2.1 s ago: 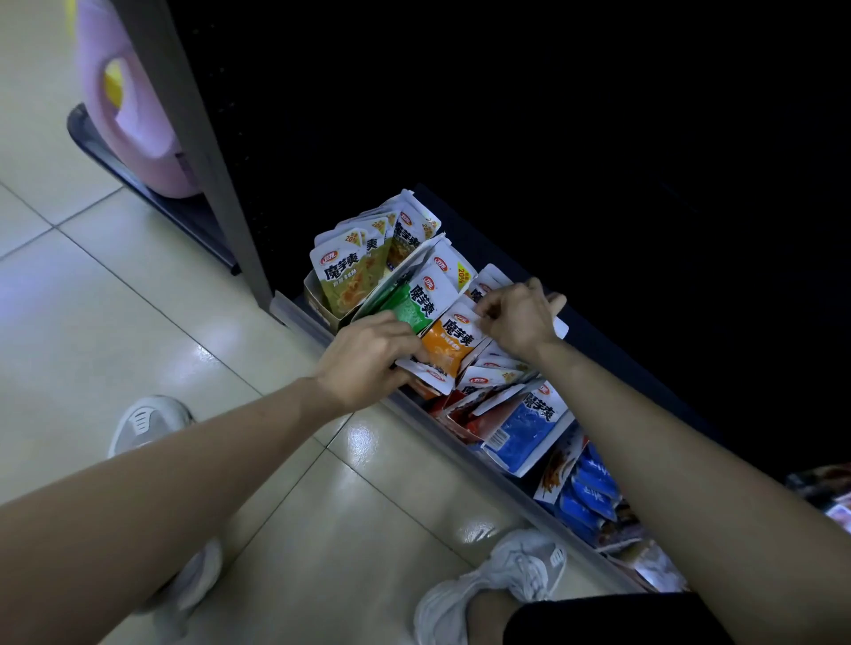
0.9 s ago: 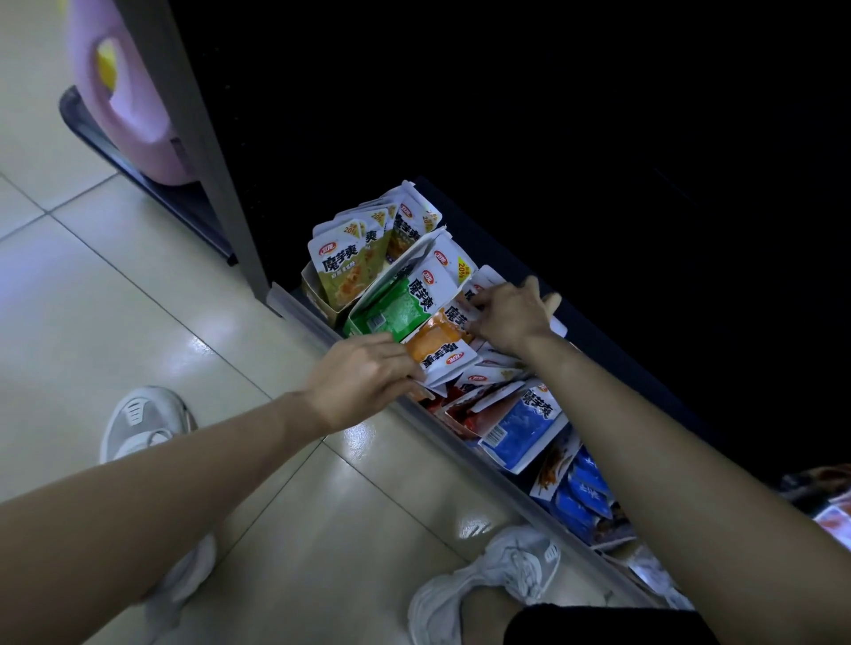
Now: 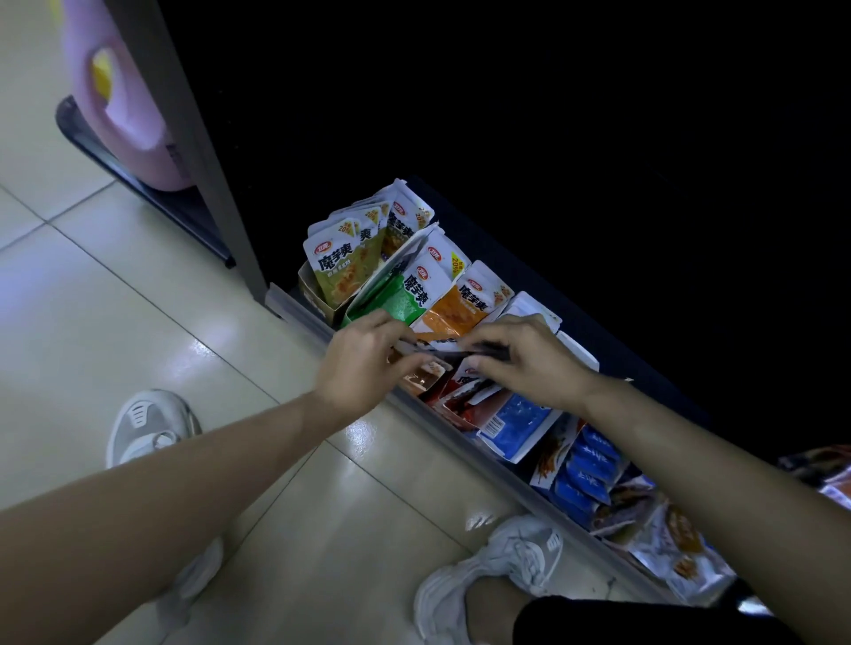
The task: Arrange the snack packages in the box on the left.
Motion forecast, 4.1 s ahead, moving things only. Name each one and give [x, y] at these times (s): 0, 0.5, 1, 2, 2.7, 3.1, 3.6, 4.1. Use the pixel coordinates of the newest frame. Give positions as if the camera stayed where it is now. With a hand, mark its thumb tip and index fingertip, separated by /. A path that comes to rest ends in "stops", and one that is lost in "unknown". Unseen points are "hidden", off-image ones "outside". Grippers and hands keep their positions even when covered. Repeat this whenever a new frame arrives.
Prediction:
green and white konjac snack packet: [403, 293] [409, 308] [393, 304] [362, 300] [363, 285] stops
blue and white konjac snack packet: [513, 424] [513, 424] [513, 424] [513, 424] [524, 429] [505, 423] [529, 418] [523, 418]
left hand: [430, 355]/[410, 345] [416, 280]/[440, 248] [399, 299]/[377, 298] [359, 258]/[378, 264] [464, 397]/[479, 346] [460, 376]/[473, 353] [469, 390]/[477, 381] [520, 427]/[532, 377]
right hand: [462, 359]/[455, 344] [449, 342]/[445, 337] [452, 338]/[446, 340] [454, 338]/[447, 341] [516, 404]/[505, 356] [511, 439]/[500, 410] [558, 423]/[576, 382] [541, 425]/[540, 414]

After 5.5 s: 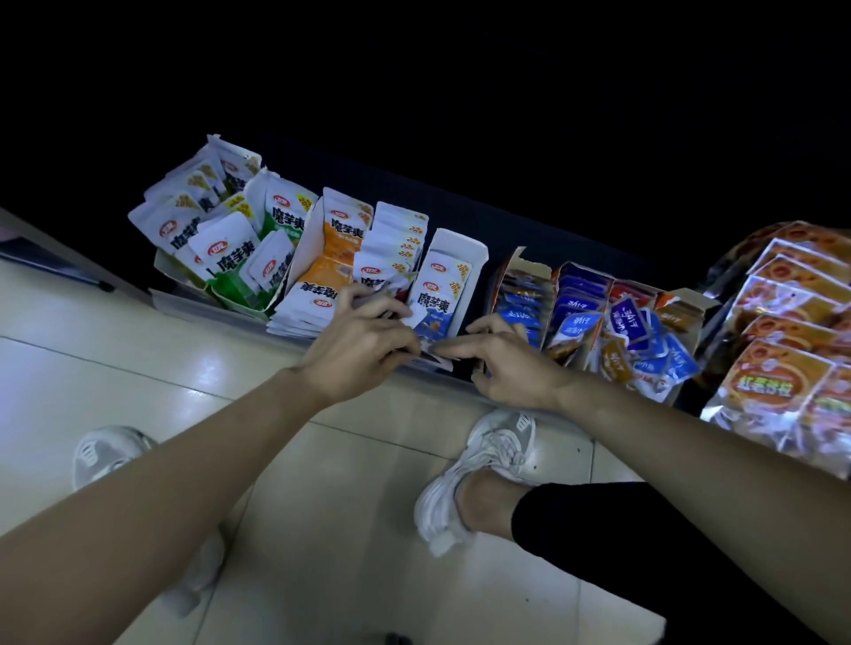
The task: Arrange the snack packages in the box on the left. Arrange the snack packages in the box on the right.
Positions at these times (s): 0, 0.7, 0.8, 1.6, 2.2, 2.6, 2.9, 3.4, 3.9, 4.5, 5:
blue and white konjac snack packet: [428, 350] [410, 338] [410, 338] [410, 338] [410, 338] [410, 338] [410, 338] [410, 338] hidden hidden hidden
orange and white fish snack packet: hidden hidden hidden hidden [535, 262] [535, 251] [528, 235] [552, 239] [604, 314] [718, 350] [658, 379]
orange and white fish snack packet: hidden hidden hidden hidden hidden [534, 267] [559, 243] [591, 295] [613, 315] [731, 350] [662, 378]
left hand: [409, 352]/[409, 353] [503, 316]/[497, 313] [526, 320]/[520, 312] [532, 261]/[535, 257] [531, 245]/[530, 244] [523, 228]/[523, 227] [518, 213]/[516, 212] [542, 199]/[543, 198] [603, 309]/[611, 296] [600, 386]/[601, 382] [594, 374]/[596, 368]
right hand: [479, 371]/[430, 345] [573, 347]/[565, 324] [598, 354]/[588, 325] [581, 319]/[581, 310] [539, 301]/[548, 281] [557, 274]/[552, 276] [599, 249]/[593, 246] [643, 276]/[637, 282] [630, 302]/[645, 280] [729, 354]/[742, 359] [665, 378]/[674, 372]

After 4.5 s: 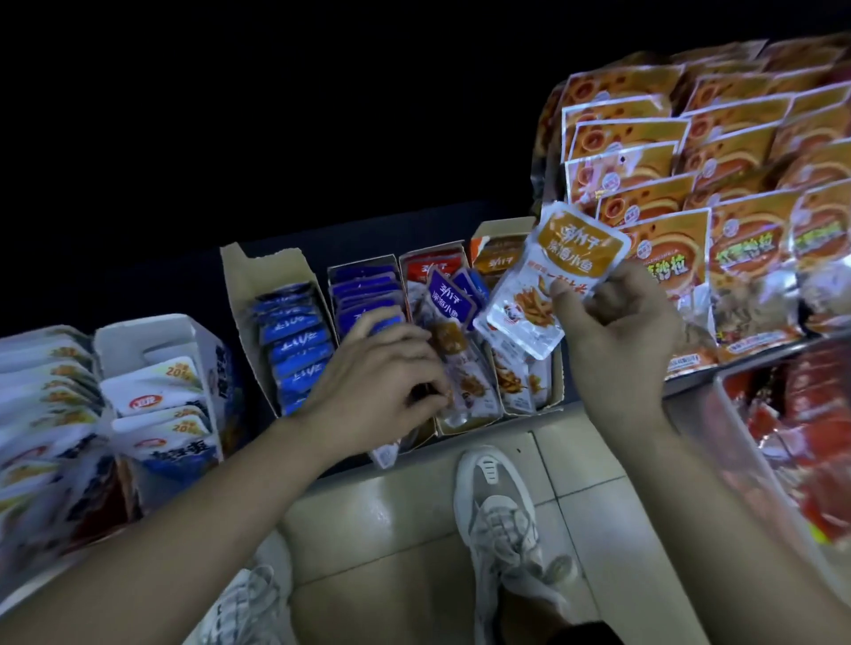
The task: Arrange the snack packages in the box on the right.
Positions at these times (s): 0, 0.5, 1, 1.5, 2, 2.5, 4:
orange and white fish snack packet: [543, 286] [509, 354] [615, 310] [609, 280] [619, 286] [611, 293] [579, 346]
orange and white fish snack packet: [556, 277] [513, 350] [655, 296] [650, 271] [661, 280] [638, 287] hidden
blue and white fish snack packet: hidden hidden [522, 338] [513, 363] [538, 364] [513, 378] [518, 332]
left hand: [449, 403]/[449, 396] [434, 391]/[436, 379] [525, 360]/[536, 292] [529, 400]/[516, 355] [555, 395]/[538, 352] [519, 388]/[512, 368] [523, 313]/[527, 294]
right hand: [558, 282]/[572, 282] [517, 348]/[521, 335] [657, 309]/[678, 293] [648, 274]/[665, 277] [658, 283]/[666, 281] [639, 293]/[654, 277] [535, 358]/[554, 307]

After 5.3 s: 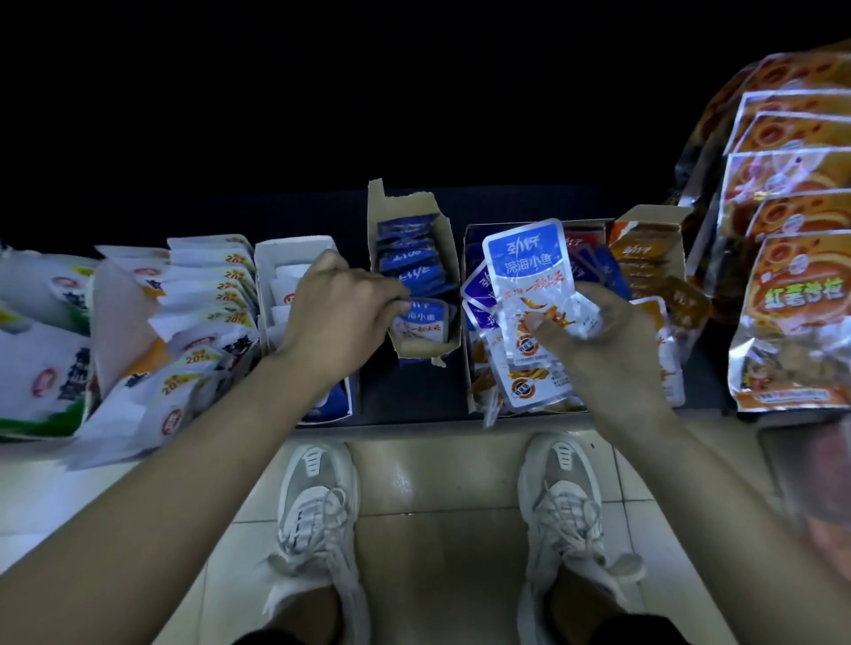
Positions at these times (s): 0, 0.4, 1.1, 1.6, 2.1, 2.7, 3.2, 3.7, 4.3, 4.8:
blue and white fish snack packet: [532, 289] [535, 294] [513, 288] [383, 172] [415, 228] hidden hidden hidden hidden hidden
purple and white fish snack packets: [521, 352] [522, 350] [526, 353] [513, 304] [555, 305] [677, 283] [804, 224] [652, 217] [531, 300] [512, 301]
left hand: [403, 298]/[398, 301] [422, 319]/[415, 271] [492, 277]/[479, 219] [344, 133]/[343, 139] [402, 212]/[395, 210] [492, 310]/[507, 264] [480, 354]/[505, 331] [494, 401]/[518, 380] [469, 318]/[448, 304] [479, 247]/[473, 240]
right hand: [528, 315]/[542, 294] [530, 318]/[542, 298] [517, 316]/[531, 296] [517, 308]/[536, 288] [562, 307]/[567, 296] [672, 297]/[677, 292] [743, 251]/[751, 233] [634, 234]/[638, 224] [537, 307]/[539, 293] [553, 318]/[566, 284]

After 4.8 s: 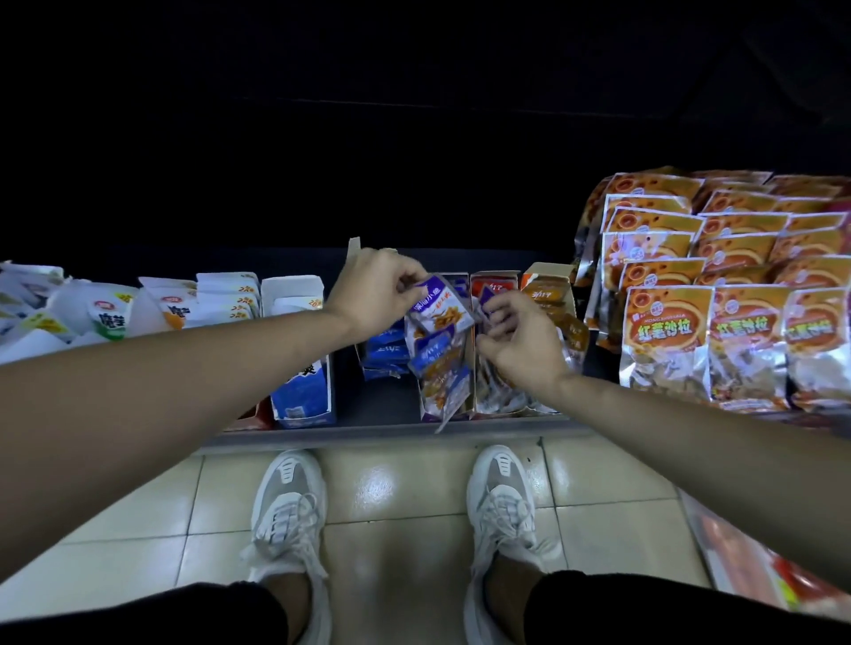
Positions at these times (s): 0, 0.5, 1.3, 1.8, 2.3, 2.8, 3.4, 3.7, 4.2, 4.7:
purple and white fish snack packets: [437, 313] [448, 331] [443, 349] [443, 349] [443, 349] [443, 349] [443, 349] [443, 349] [441, 365] hidden
blue and white fish snack packet: [436, 359] [441, 369] [494, 319] [523, 309] [469, 273] [386, 307] hidden hidden hidden hidden
pair of orange and white fish snack packets: hidden hidden [446, 379] [447, 376] [376, 277] [303, 281] [355, 287] [467, 320] [585, 338] [547, 357]
left hand: [424, 285]/[420, 281] [442, 332]/[446, 318] [432, 365]/[433, 365] [438, 370]/[430, 375] [346, 269]/[329, 285] [278, 273]/[269, 282] [324, 274]/[321, 274] [436, 292]/[432, 303] [421, 364]/[439, 336] [496, 392]/[522, 350]
right hand: [477, 337]/[484, 312] [460, 353]/[460, 353] [537, 312]/[544, 315] [573, 304]/[579, 308] [517, 267]/[518, 268] [407, 302]/[415, 319] [406, 300]/[414, 265] [460, 333]/[459, 307] [591, 349]/[583, 331] [561, 366]/[569, 327]

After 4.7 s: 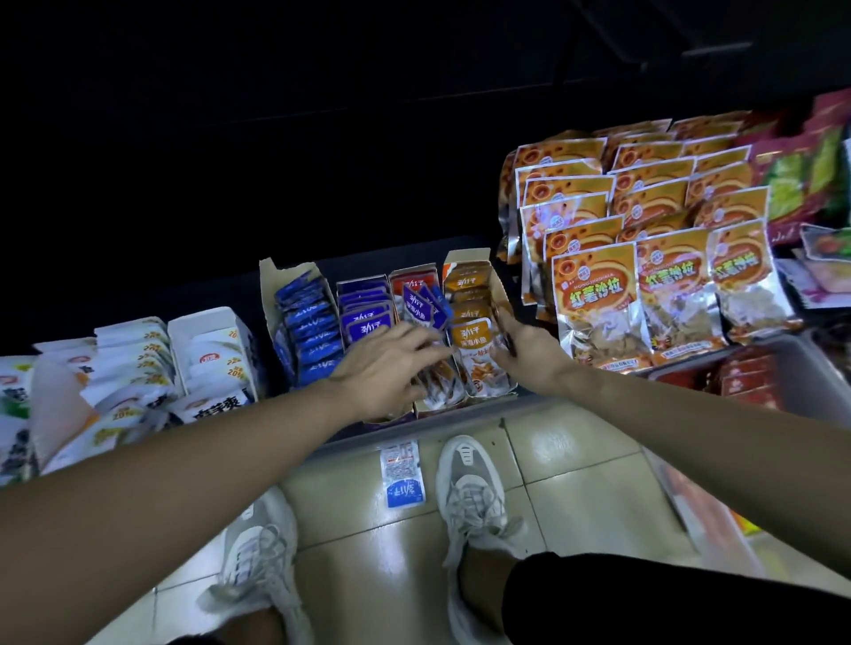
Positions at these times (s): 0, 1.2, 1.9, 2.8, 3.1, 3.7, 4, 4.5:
pair of orange and white fish snack packets: [476, 343] [482, 337] [469, 322] [479, 347] [482, 363] stops
blue and white fish snack packet: hidden hidden hidden [437, 309] [445, 311] [442, 309] [445, 312] [460, 284]
blue and white fish snack packet: hidden hidden hidden hidden hidden hidden [414, 342] [434, 334]
left hand: [430, 389]/[449, 342] [452, 369]/[451, 361] [445, 321]/[447, 317] [418, 354]/[436, 307] [390, 343]/[401, 320] [436, 375]/[440, 351] [435, 381]/[451, 358] [424, 335]/[428, 326]
right hand: [494, 349]/[497, 308] [493, 347]/[508, 368] [475, 337]/[476, 310] [481, 347]/[494, 310] [450, 322]/[470, 308] [458, 312]/[468, 321] [461, 317]/[470, 323] [482, 284]/[490, 292]

